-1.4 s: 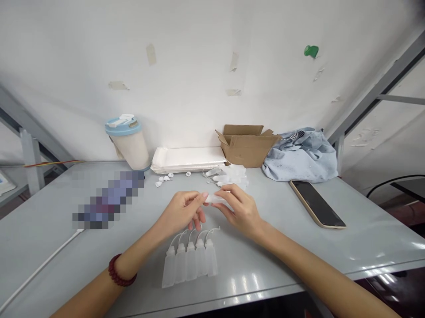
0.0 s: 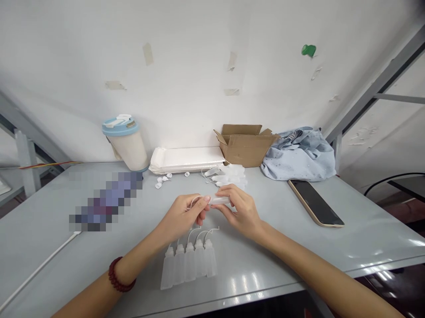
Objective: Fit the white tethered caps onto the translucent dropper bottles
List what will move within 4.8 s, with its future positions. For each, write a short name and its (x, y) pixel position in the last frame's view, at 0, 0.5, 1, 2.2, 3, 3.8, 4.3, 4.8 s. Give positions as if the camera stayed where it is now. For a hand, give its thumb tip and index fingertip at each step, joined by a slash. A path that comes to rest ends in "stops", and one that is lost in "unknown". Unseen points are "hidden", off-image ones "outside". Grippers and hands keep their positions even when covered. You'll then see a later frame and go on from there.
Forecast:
translucent dropper bottle: (220, 201) (220, 202) (221, 192) stops
white tethered cap: (209, 201) (207, 201) (210, 191) (215, 187) stops
translucent dropper bottle: (211, 260) (211, 260) (211, 260) (211, 260) (217, 239) (218, 212) stops
white tethered cap: (158, 185) (158, 185) (158, 185) (183, 195) (198, 210) (205, 203) (207, 203) (206, 206)
left hand: (210, 197)/(206, 215) (211, 203)/(208, 218) (190, 193)/(196, 195) (183, 199)/(184, 193) (205, 216)/(204, 210) (209, 202)/(210, 203) (207, 204)/(212, 203) (209, 203)/(203, 212)
right hand: (215, 203)/(215, 198) (215, 204)/(213, 202) (218, 193)/(217, 192) (221, 214)/(226, 219) (215, 240)/(231, 240) (213, 212)/(218, 212) (211, 213)/(211, 208) (209, 216)/(210, 215)

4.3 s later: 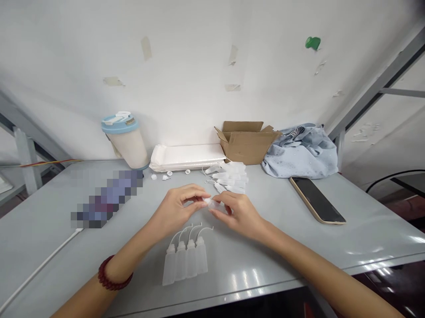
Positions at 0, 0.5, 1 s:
left hand: (208, 202)/(212, 200) (210, 201)/(204, 209) (210, 203)/(209, 206)

